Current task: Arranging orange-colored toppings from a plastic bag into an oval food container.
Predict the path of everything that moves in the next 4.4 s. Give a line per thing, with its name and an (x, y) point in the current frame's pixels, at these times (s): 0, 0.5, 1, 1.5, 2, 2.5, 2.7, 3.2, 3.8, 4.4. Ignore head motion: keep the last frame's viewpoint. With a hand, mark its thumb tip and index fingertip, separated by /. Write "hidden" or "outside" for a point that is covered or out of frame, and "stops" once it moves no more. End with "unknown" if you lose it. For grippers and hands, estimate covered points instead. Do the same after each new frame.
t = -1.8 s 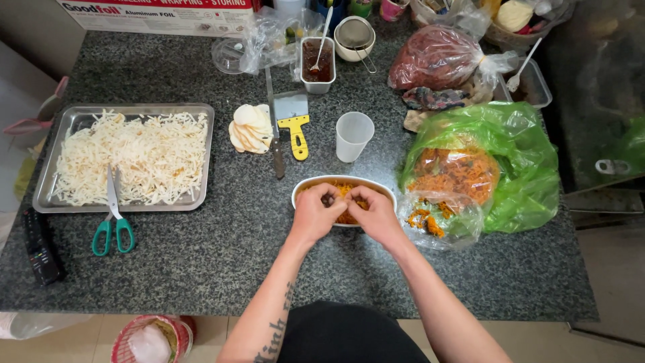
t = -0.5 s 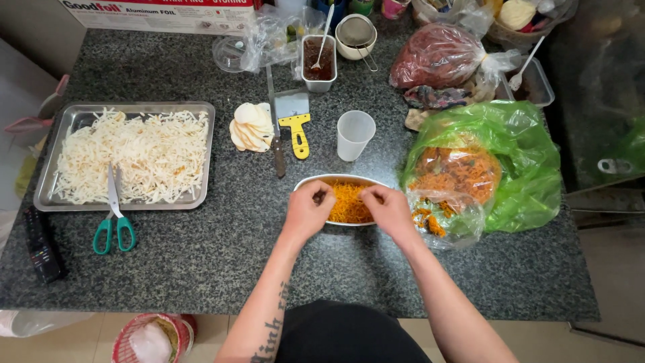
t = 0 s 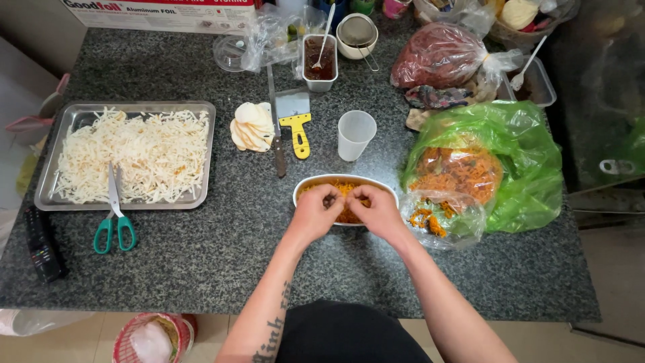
left hand: (341, 203)/(341, 202) (329, 198)/(328, 199) (364, 213)/(359, 190) (348, 205)/(347, 197) (339, 195)/(340, 194) (333, 200)/(337, 192) (357, 211)/(354, 192) (343, 200)/(348, 189) (341, 200)/(347, 189) (340, 196)/(341, 194)
right hand: (349, 203)/(349, 199) (356, 198)/(359, 199) (383, 168)/(354, 178) (357, 193)/(348, 183) (359, 193)/(349, 186) (374, 177)/(353, 183) (374, 173)/(348, 181) (356, 201)/(351, 185) (350, 197)/(347, 195) (355, 195)/(354, 191)

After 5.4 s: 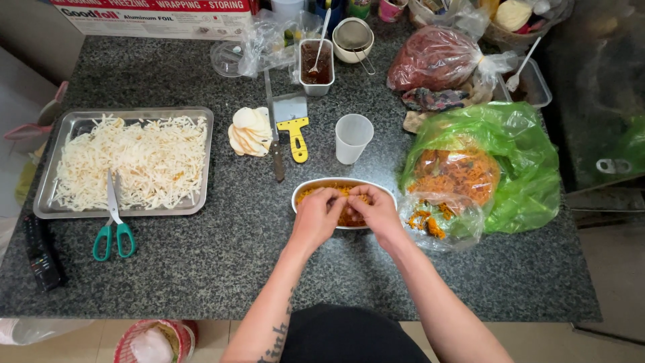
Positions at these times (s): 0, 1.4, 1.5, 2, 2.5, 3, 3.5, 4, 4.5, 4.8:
right hand: (351, 199)/(352, 193) (358, 194)/(350, 195) (359, 194)/(349, 193) (362, 193)/(356, 187) (350, 202)/(346, 194) (355, 193)/(354, 196) (356, 196)/(353, 196) (355, 197)/(353, 199) (351, 201)/(353, 205) (366, 184)/(351, 189)

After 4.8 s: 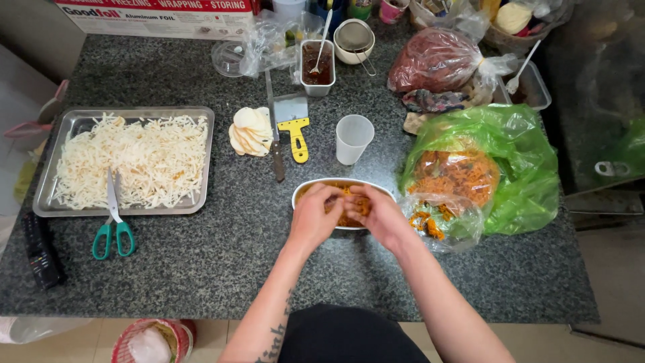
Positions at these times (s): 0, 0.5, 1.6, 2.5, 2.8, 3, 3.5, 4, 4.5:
right hand: (366, 185)/(351, 189) (359, 193)/(352, 185) (350, 193)/(351, 199) (349, 195)/(345, 200) (355, 192)/(350, 197) (351, 195)/(346, 200) (352, 195)/(347, 202) stops

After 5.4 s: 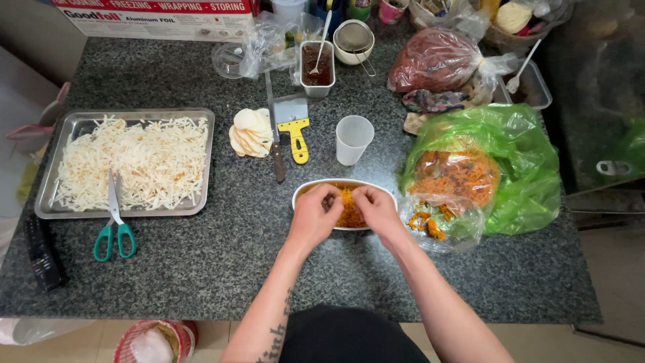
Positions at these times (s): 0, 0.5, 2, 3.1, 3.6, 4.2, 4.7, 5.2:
right hand: (355, 194)/(351, 198) (354, 194)/(351, 197) (351, 199)/(348, 200) (361, 190)/(353, 189) (359, 196)/(349, 185) (357, 194)/(354, 186) (348, 195)/(349, 187) (358, 188)/(357, 190)

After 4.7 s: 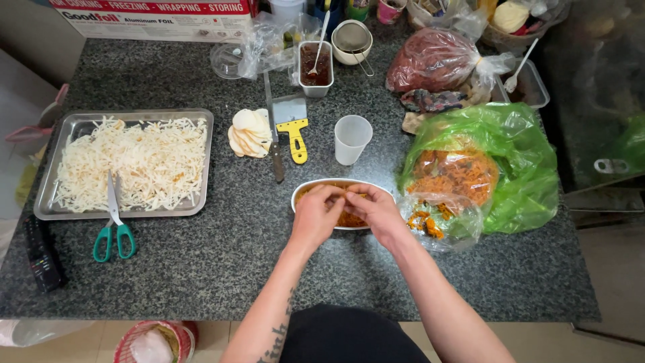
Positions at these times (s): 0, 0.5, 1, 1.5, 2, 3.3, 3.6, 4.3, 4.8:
clump of orange shredded topping: (346, 197) (349, 196) (352, 193) (350, 198) (359, 195) (347, 196) (345, 194) (347, 198) (355, 204)
left hand: (343, 204)/(345, 196) (333, 202)/(336, 193) (333, 197)/(337, 193) (349, 203)/(347, 198) (333, 194)/(334, 196) (347, 205)/(346, 202) (343, 202)/(342, 202) (340, 203)/(339, 202) (333, 204)/(329, 208)
right hand: (347, 194)/(348, 187) (357, 188)/(357, 189) (362, 188)/(359, 187) (351, 193)/(349, 188) (369, 187)/(365, 184) (353, 193)/(352, 189) (349, 200)/(349, 197) (354, 198)/(352, 193) (367, 197)/(363, 200)

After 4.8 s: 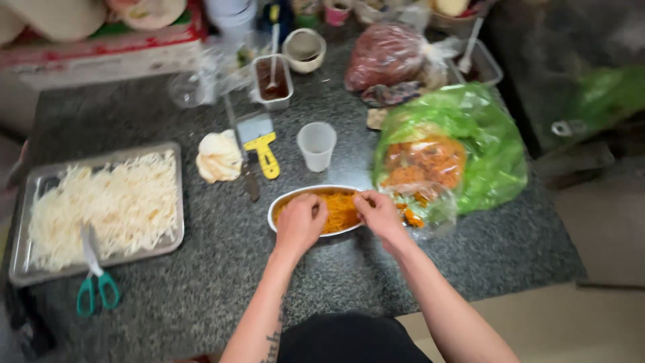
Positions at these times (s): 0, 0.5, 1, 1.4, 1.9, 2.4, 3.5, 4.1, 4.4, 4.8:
clump of orange shredded topping: (345, 207) (313, 217) (350, 236) (387, 222) (420, 216) (433, 217) (381, 207) (347, 201) stops
white oval food container: (319, 211) (317, 220) (359, 236) (387, 223) (424, 218) (424, 218) (401, 209) (351, 205) (345, 205) (345, 205)
left hand: (323, 208)/(320, 212) (320, 229)/(321, 223) (357, 247)/(356, 247) (380, 224)/(381, 224) (419, 219)/(418, 218) (430, 220)/(429, 216) (375, 215)/(373, 214) (331, 203)/(331, 200) (346, 206)/(345, 204) (350, 209)/(346, 210)
right hand: (357, 199)/(353, 203) (346, 219)/(344, 225) (394, 217)/(388, 219) (410, 218)/(407, 220) (420, 219)/(418, 221) (438, 218)/(435, 219) (382, 212)/(382, 217) (365, 200)/(361, 199) (356, 200)/(355, 201) (354, 206)/(355, 206)

